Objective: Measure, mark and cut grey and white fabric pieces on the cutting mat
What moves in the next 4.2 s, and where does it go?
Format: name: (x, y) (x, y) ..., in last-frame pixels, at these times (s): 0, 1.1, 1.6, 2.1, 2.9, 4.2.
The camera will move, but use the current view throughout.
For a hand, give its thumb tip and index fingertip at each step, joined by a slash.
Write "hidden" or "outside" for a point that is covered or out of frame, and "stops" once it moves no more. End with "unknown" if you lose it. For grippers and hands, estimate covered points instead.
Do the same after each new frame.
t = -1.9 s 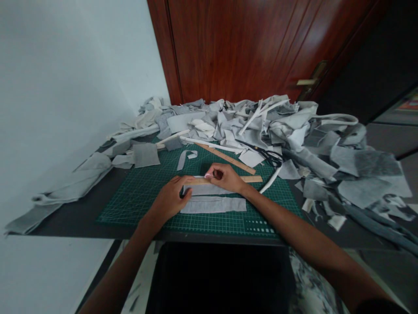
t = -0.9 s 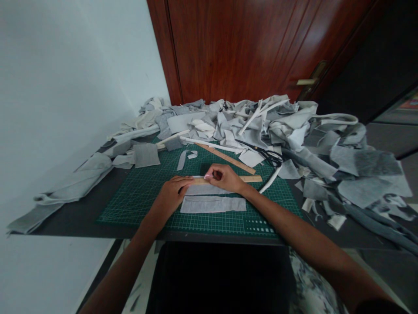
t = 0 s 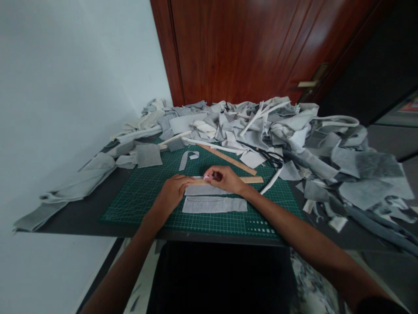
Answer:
wooden ruler: (223, 181) (226, 181) (222, 181) (222, 182) (220, 181) (230, 162)
pink tailor's chalk: (206, 178) (197, 184) (209, 184) (190, 185) (218, 170) hidden
left hand: (189, 182)/(196, 183) (189, 183)/(197, 186) (188, 184)/(196, 184) (190, 192)/(188, 166) (189, 188)/(193, 174) (186, 184)/(192, 173)
right hand: (205, 180)/(206, 180) (198, 187)/(197, 187) (210, 186)/(210, 187) (190, 186)/(190, 186) (216, 170)/(218, 172) (264, 157)/(262, 155)

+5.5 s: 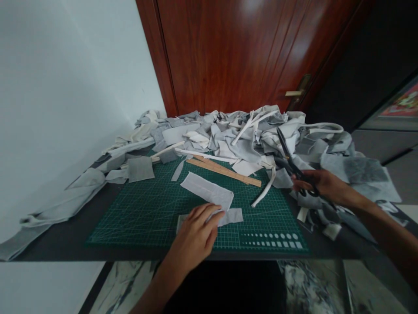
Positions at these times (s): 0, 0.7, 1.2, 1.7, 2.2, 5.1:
black scissors: (296, 171) (288, 235) (278, 223) (270, 220) (272, 223) hidden
left hand: (215, 224)/(228, 214) (225, 223)/(231, 211) stops
right hand: (293, 183)/(290, 183) (306, 258)/(302, 255) (289, 230)/(288, 238) (280, 228)/(280, 234) (286, 231)/(287, 238) unknown

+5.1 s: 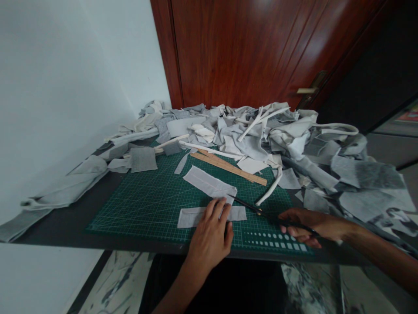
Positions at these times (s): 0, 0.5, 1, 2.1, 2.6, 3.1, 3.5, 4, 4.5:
black scissors: hidden (273, 219) (273, 217) (258, 207) (259, 208) (258, 208) (259, 208) (250, 204) (243, 201)

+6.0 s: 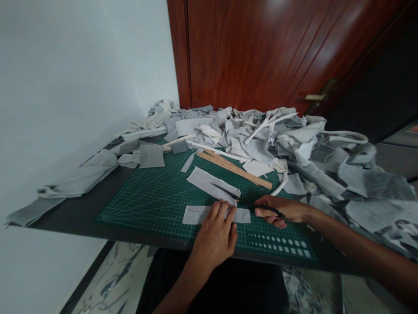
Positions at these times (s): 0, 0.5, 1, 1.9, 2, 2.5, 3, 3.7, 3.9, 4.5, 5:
left hand: (233, 224)/(237, 208) (233, 225)/(237, 208) (233, 224)/(237, 209) (232, 224)/(237, 208) (232, 224)/(237, 208) (232, 224)/(237, 208) (233, 224)/(237, 208) (205, 194)/(211, 183) (195, 173)/(201, 170) stops
right hand: (255, 218)/(263, 213) (255, 216)/(264, 214) (255, 217)/(263, 213) (255, 217)/(262, 212) (255, 218)/(263, 212) (255, 217)/(262, 212) (255, 216)/(263, 212) (254, 217)/(263, 213) (253, 215)/(263, 212) (253, 216)/(263, 213) (255, 208)/(260, 216)

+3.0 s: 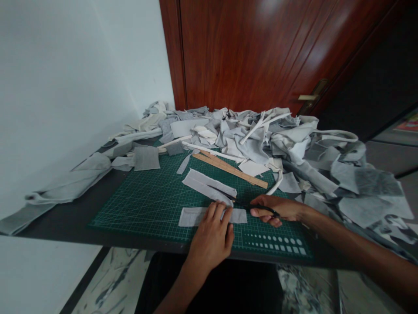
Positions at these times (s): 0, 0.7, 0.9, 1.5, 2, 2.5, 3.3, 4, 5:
black scissors: (243, 204) (244, 204) (242, 204) (242, 204) (243, 203) (236, 201) (233, 199) stops
left hand: (229, 225)/(233, 209) (201, 196)/(207, 184) (191, 175)/(197, 171) stops
right hand: (251, 216)/(259, 212) (250, 217)/(259, 213) (249, 216)/(259, 212) (249, 217)/(259, 213) (250, 208)/(257, 216) (244, 204)/(252, 212) (238, 202)/(247, 209) (236, 207)/(249, 207) (237, 207)/(251, 207)

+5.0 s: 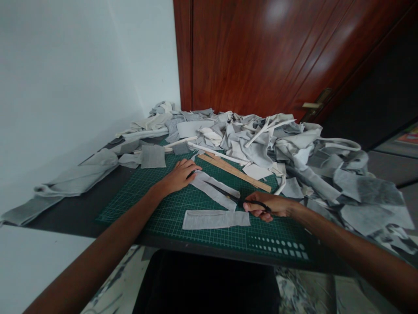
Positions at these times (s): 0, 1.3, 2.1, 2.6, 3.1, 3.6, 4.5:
black scissors: (238, 200) (238, 200) (238, 199) (238, 200) (237, 200) (238, 196) (229, 193)
right hand: (243, 208)/(255, 209) (243, 208)/(255, 209) (243, 204)/(252, 207) (243, 209)/(254, 208) (243, 210)/(255, 207) (245, 197)/(248, 210) (232, 196)/(240, 205)

